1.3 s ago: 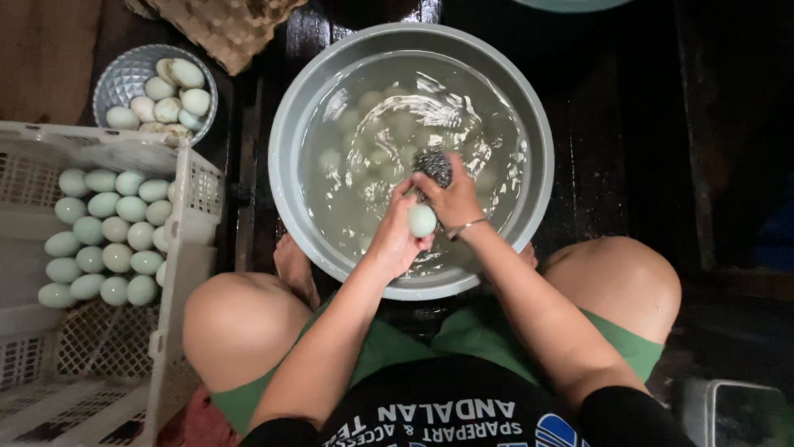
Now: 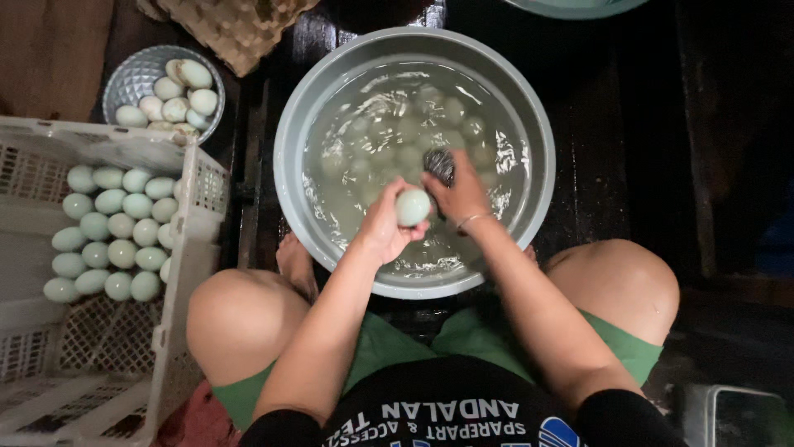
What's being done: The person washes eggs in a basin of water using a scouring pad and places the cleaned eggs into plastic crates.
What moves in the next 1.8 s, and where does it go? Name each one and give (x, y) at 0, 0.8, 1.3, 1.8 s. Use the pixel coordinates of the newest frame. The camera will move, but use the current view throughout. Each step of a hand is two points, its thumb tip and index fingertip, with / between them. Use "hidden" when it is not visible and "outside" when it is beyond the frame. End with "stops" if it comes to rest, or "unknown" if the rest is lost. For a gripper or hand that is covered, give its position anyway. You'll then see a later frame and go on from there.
steel wool scouring pad: (439, 166) (440, 179) (437, 188) (438, 177)
left hand: (408, 184)/(420, 194) (415, 183)/(429, 196) (391, 179)/(408, 184) (415, 181)/(427, 193)

